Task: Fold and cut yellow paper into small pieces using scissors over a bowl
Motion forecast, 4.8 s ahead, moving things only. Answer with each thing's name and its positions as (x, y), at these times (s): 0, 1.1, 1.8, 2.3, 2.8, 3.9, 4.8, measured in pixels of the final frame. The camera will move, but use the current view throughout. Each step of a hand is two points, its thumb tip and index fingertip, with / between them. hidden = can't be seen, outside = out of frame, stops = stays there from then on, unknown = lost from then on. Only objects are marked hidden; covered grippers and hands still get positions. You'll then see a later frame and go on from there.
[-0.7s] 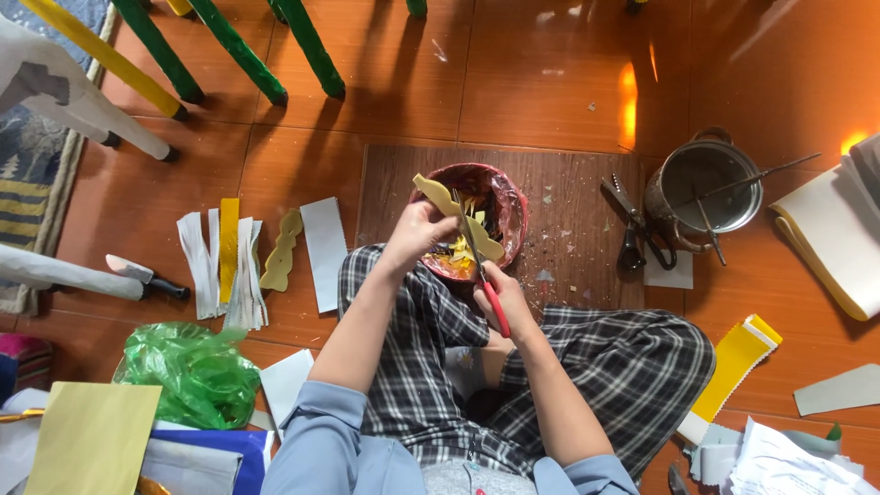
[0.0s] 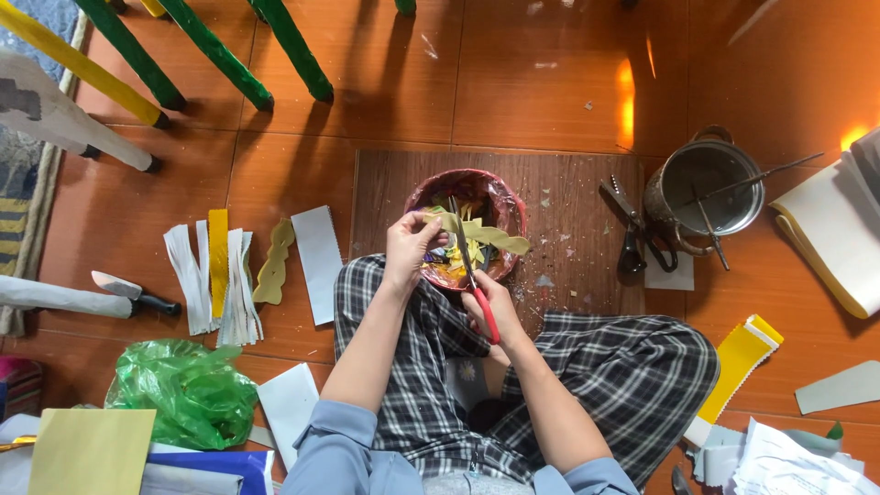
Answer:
red-handled scissors: (473, 279) (472, 280) (476, 278) (550, 296) (489, 290) (509, 275) (536, 286)
folded yellow paper with wavy edge: (477, 231) (476, 239) (471, 243) (448, 208) (453, 263) (450, 332) (286, 264)
left hand: (440, 218)/(437, 219) (456, 238)/(452, 237) (459, 232)/(455, 231) (430, 209)/(426, 207) (428, 243)/(428, 237) (434, 352)/(442, 347) (332, 281)/(313, 272)
right hand: (461, 296)/(456, 288) (459, 300)/(455, 288) (473, 301)/(467, 290) (534, 301)/(531, 306) (485, 301)/(468, 303) (479, 292)/(495, 272) (524, 280)/(534, 257)

